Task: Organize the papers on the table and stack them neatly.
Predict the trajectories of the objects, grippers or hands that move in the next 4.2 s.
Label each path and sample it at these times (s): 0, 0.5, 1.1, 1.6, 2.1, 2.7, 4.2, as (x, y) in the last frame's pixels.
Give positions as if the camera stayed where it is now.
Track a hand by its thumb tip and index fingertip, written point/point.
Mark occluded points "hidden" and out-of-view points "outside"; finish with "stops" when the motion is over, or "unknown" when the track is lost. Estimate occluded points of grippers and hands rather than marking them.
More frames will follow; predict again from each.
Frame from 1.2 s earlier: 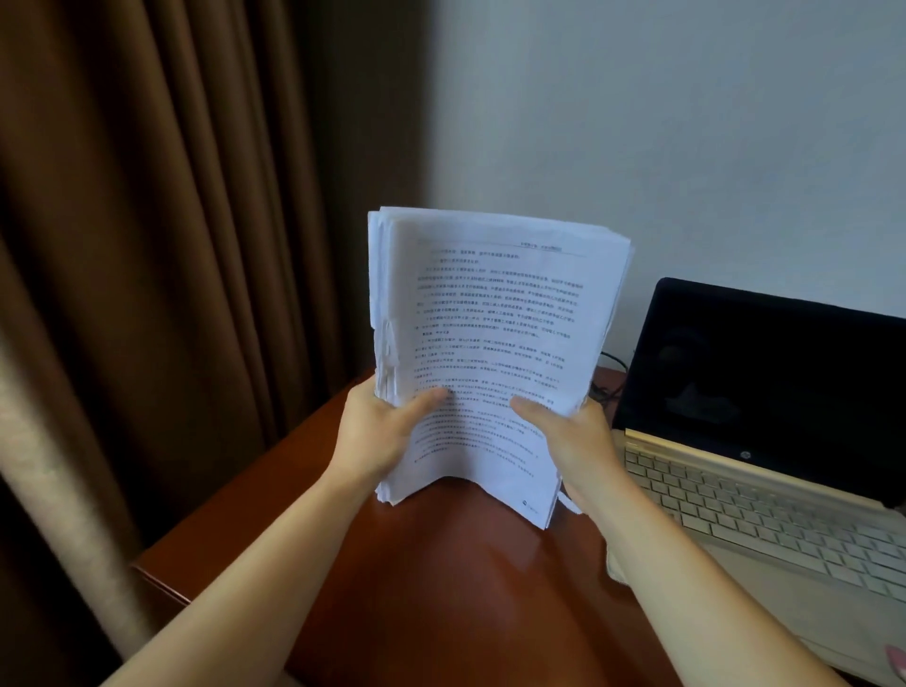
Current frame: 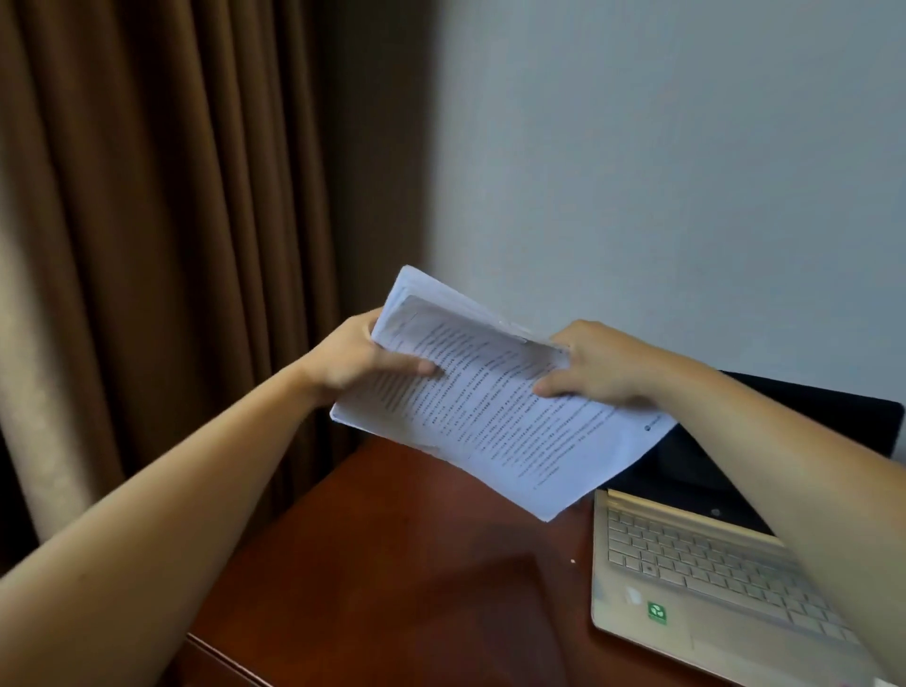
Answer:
stack of printed white papers: (495, 401) (467, 446) (461, 454) (460, 454) (469, 453) (494, 406) (467, 427)
left hand: (435, 375)/(431, 346) (394, 439)/(398, 429) (405, 452)/(392, 437) (368, 376)/(387, 382) (407, 405)/(392, 388) (480, 396)/(466, 350) (435, 452)/(433, 429)
right hand: (532, 390)/(548, 381) (571, 424)/(561, 413) (521, 491)/(524, 464) (561, 394)/(556, 422) (516, 464)/(528, 446) (529, 373)/(538, 369) (498, 444)/(499, 429)

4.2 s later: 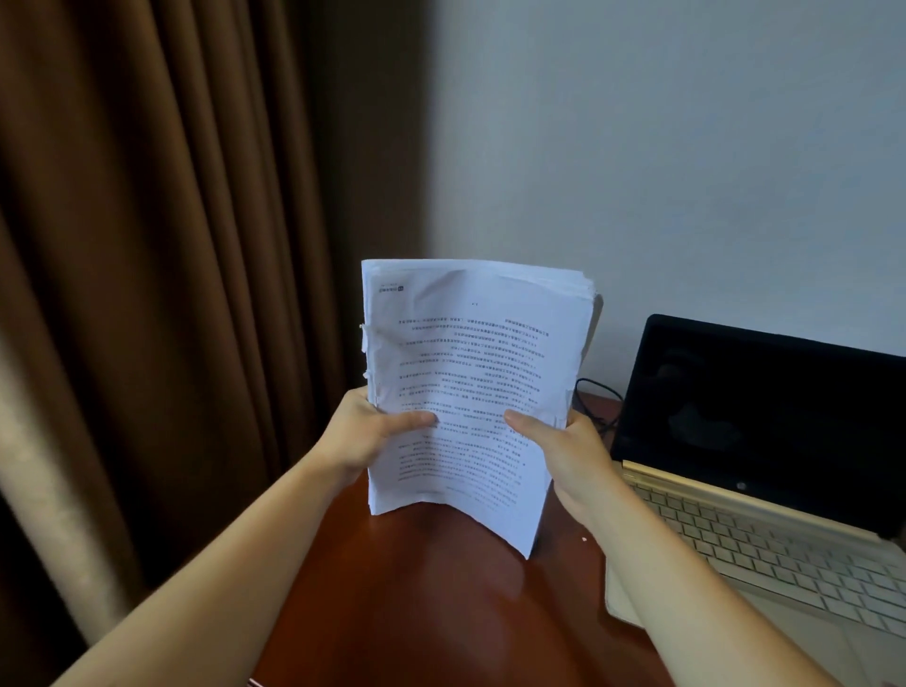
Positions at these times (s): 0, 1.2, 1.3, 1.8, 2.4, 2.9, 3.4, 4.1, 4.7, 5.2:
stack of printed white papers: (470, 392) (395, 491) (398, 489) (398, 483) (364, 442) (364, 442) (364, 442) (364, 442) hidden hidden
white ceramic mug: hidden hidden hidden hidden hidden hidden hidden (734, 385) (729, 397) (867, 323)
left hand: (433, 424)/(430, 398) (329, 446)/(334, 447) (326, 446)/(335, 443) (330, 441)/(341, 426) (486, 470)/(487, 473) (788, 516)/(778, 518) (842, 331)/(836, 345) (721, 398)/(700, 392) (718, 412)/(716, 394) (875, 342)/(845, 313)
right hand: (504, 416)/(505, 398) (450, 484)/(450, 480) (449, 479)/(452, 477) (452, 466)/(463, 471) (573, 493)/(598, 495) (884, 549)/outside outside (758, 387)/(755, 380) (753, 414)/(747, 402) (893, 341)/(874, 333)

